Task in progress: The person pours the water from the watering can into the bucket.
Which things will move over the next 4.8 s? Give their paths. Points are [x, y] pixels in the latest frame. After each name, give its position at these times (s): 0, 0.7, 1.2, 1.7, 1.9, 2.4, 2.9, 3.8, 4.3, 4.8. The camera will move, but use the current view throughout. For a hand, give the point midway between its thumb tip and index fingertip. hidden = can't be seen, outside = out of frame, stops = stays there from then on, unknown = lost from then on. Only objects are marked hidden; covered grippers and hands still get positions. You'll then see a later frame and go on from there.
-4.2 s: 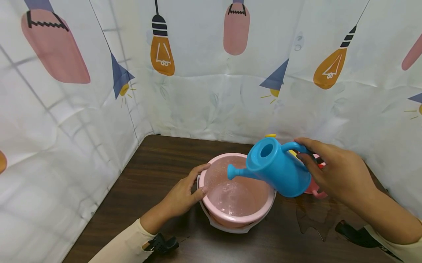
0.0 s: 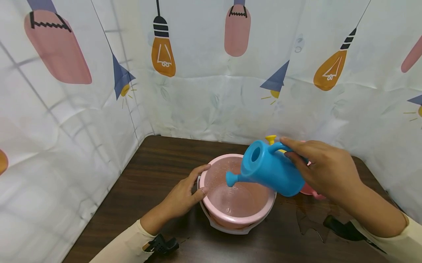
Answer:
blue watering can: [274, 169] [268, 170] [265, 171] [264, 172] [264, 172] [265, 171] [269, 170] [284, 170] [290, 172] [297, 172]
right hand: [279, 148] [270, 151] [263, 151] [259, 153] [260, 152] [262, 152] [272, 151] [301, 156] [317, 164] [325, 174]

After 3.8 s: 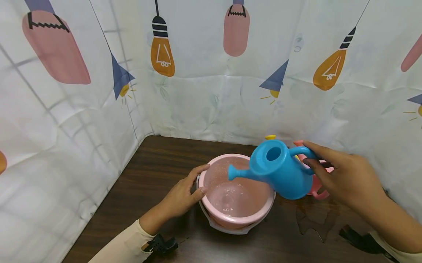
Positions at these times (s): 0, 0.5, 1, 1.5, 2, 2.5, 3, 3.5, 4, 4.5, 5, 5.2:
blue watering can: [283, 170] [289, 172] [296, 171] [319, 162] [336, 158] [345, 155] [351, 154] [358, 154] [364, 154] [363, 156] [359, 160] [357, 162]
right hand: [300, 156] [316, 164] [325, 174] [349, 176] [364, 173] [372, 172] [377, 172] [384, 172] [386, 171] [386, 175] [379, 178] [377, 179]

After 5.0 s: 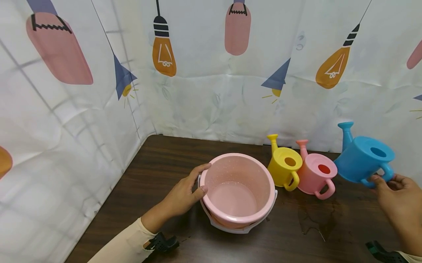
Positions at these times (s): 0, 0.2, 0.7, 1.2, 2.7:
blue watering can: [363, 159] [361, 162] [356, 167] [353, 170] [348, 175]
right hand: [384, 178] [381, 179] [374, 185] [368, 188] [357, 195]

